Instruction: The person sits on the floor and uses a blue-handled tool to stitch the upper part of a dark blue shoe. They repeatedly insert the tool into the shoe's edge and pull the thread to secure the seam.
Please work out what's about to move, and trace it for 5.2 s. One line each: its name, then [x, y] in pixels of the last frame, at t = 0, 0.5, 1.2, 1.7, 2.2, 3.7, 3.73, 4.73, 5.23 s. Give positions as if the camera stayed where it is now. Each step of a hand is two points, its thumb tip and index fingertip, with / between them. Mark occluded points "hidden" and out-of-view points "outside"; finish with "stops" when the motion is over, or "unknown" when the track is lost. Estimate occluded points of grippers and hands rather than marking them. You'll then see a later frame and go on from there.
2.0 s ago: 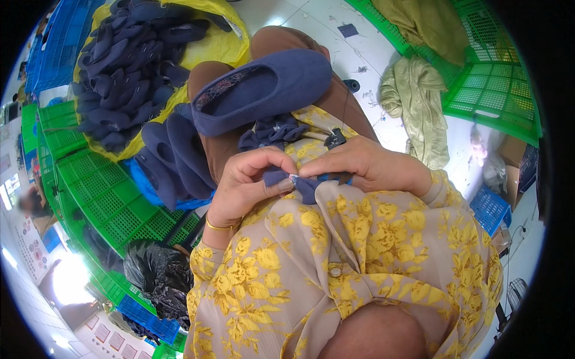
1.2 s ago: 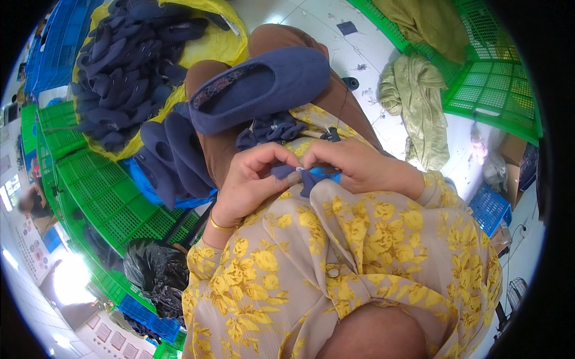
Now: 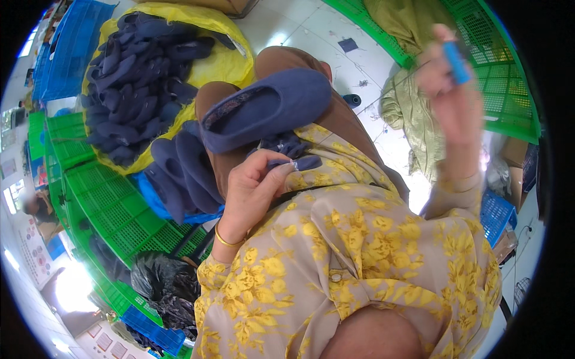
dark blue slipper shoe: [266, 108] [266, 108] [272, 95] [273, 102] [272, 102] [271, 108] [271, 108] [267, 106] [263, 103]
dark blue fabric bow with silver center: [295, 165] [278, 150] [298, 96] [296, 103] [297, 102] [285, 110] [285, 110] [286, 111] [276, 105]
left hand: [286, 166]/[290, 163] [269, 148]/[269, 150] [275, 100]/[282, 106] [279, 108]/[283, 108] [291, 101]/[285, 111] [283, 110]/[285, 111] [284, 110]/[286, 111] [288, 116]/[293, 118] [276, 106]/[279, 106]

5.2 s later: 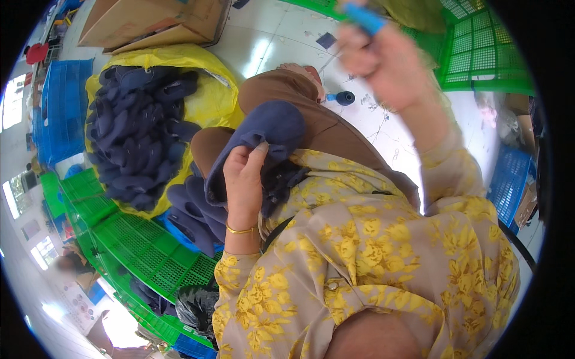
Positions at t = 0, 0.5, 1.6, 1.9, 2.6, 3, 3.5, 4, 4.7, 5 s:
dark blue slipper shoe: [253, 140] [260, 145] [256, 145] [256, 146] [254, 147] [253, 146] [254, 146] [252, 146] [240, 153] [235, 161]
dark blue fabric bow with silver center: [265, 143] [274, 147] [274, 148] [274, 149] [274, 147] [276, 146] [285, 145] [277, 139] [264, 151] [258, 156]
black thread snips: hidden hidden [297, 156] [297, 156] [289, 160] [289, 145] [297, 133] [286, 143] [269, 159] [264, 172]
left hand: [265, 145]/[268, 142] [272, 150]/[276, 148] [270, 151]/[277, 145] [270, 151]/[276, 146] [278, 155]/[273, 153] [276, 153]/[274, 151] [274, 150]/[279, 148] [273, 147]/[278, 145] [274, 150]/[278, 142] [271, 151]/[272, 143]

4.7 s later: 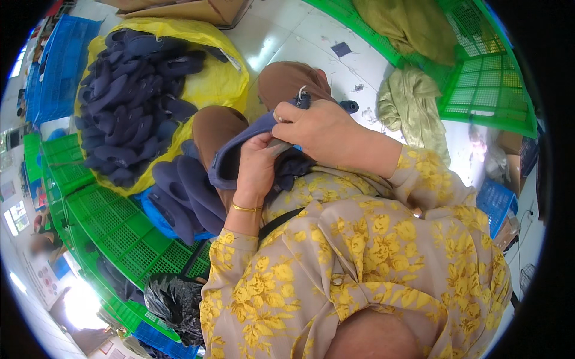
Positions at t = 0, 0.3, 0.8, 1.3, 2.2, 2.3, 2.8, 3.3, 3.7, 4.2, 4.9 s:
dark blue slipper shoe: [250, 135] [242, 142] [234, 128] [209, 163] [228, 159] stops
dark blue fabric bow with silver center: [279, 136] [274, 139] [263, 148] [254, 199] [253, 198] [253, 199] [253, 199] [250, 199] [251, 199] [246, 202] [253, 197]
black thread snips: [284, 144] [279, 157] [308, 35] [286, 124] [271, 185] [272, 186] [270, 189] [269, 190] [266, 191] [262, 185] [283, 266]
left hand: [287, 138]/[290, 131] [282, 138]/[285, 130] [263, 160]/[243, 159] [245, 209]/[232, 200] [252, 204]/[245, 199] [251, 205]/[244, 200] [251, 205]/[244, 200] [252, 203]/[244, 199] [252, 202]/[245, 198] [250, 201]/[246, 194] [251, 202]/[244, 199]
right hand: [293, 137]/[284, 134] [289, 145]/[271, 146] [284, 58]/[260, 55] unknown

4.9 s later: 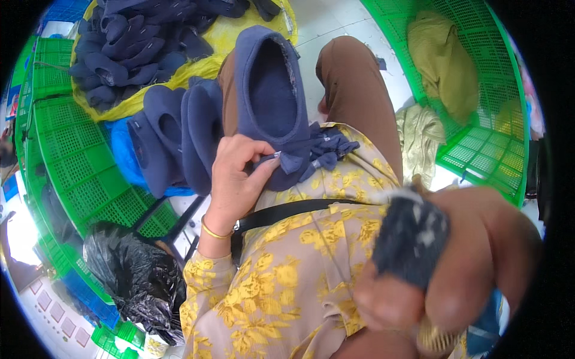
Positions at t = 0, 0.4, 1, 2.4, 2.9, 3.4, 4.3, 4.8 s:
dark blue fabric bow with silver center: [279, 156] [280, 158] [280, 153] [281, 153] [285, 149] [289, 149] [287, 150] [284, 153]
black thread snips: [409, 242] [398, 296] [400, 286] [484, 82] hidden hidden [313, 151] [304, 147]
left hand: [272, 163]/[268, 156] [273, 164]/[270, 156] [274, 160]/[269, 152] [275, 159]/[272, 152] [278, 156]/[275, 151] [282, 156]/[281, 150] [280, 156]/[278, 152] [279, 162]/[275, 156]
right hand: [472, 305]/[449, 319] [459, 300]/[436, 304] [463, 299]/[441, 297] [532, 135]/[527, 101] unknown

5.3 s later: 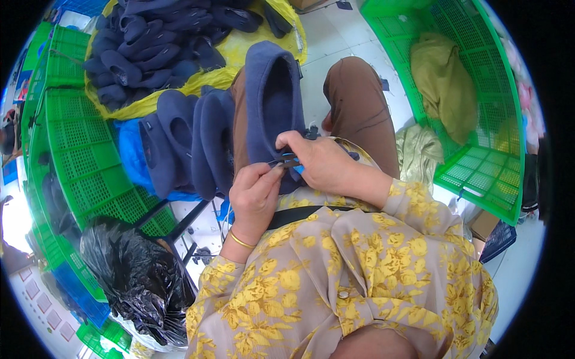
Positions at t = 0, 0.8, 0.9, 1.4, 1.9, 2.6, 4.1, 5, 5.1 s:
dark blue fabric bow with silver center: [280, 163] [288, 164] [287, 164] [288, 162] [288, 161] [286, 163] hidden [291, 152] [292, 150]
black thread snips: [291, 161] [323, 103] [358, 79] [310, 171] [305, 168] [296, 173] [284, 169] [416, 182] [423, 183]
left hand: [279, 175]/[278, 169] [277, 170]/[277, 164] [278, 168]/[277, 162] [278, 171]/[275, 163] [278, 170]/[275, 163] [277, 175]/[275, 170] [279, 176]/[278, 170] [266, 145]/[275, 132] [266, 142]/[274, 130]
right hand: [297, 158]/[283, 143] [293, 121]/[287, 116] [341, 73]/[334, 79] [312, 175]/[300, 166] [310, 173]/[308, 168] [309, 176]/[299, 165] [292, 166]/[284, 161] [388, 205]/[382, 194] [396, 204]/[390, 193]

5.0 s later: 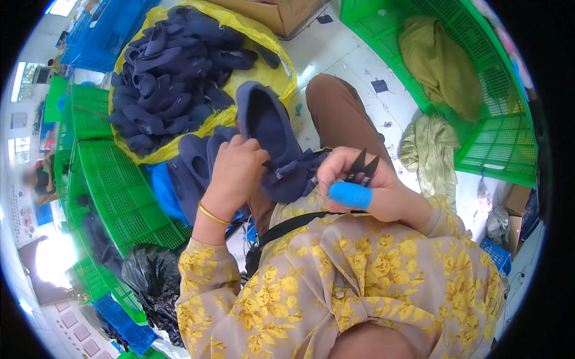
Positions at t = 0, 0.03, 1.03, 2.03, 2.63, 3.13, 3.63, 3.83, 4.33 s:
dark blue slipper shoe: [273, 142] [271, 142] [309, 151] [311, 144] [311, 144] [317, 145] [320, 147] [322, 145] [327, 144]
dark blue fabric bow with silver center: [286, 170] [286, 168] [331, 122] [329, 125] [329, 125] [329, 123] [329, 126] [330, 123] [333, 122]
black thread snips: [361, 170] [368, 169] [340, 153] [426, 179] [420, 179] [419, 193] [415, 173] [414, 166] [374, 166]
left hand: [262, 168]/[267, 156] [261, 166]/[265, 155] [288, 116]/[290, 109] [243, 87]/[241, 90] [283, 106]/[282, 103] [331, 111]/[325, 117] [332, 115]/[326, 119] [325, 111]/[320, 108] [322, 126]/[326, 118]
right hand: [336, 194]/[327, 186] [342, 192]/[333, 184] [339, 157]/[329, 142] [412, 176]/[409, 177] [407, 177]/[403, 178] [408, 193]/[407, 192] [447, 219]/[445, 220] [402, 169]/[404, 161] [358, 168]/[364, 171]

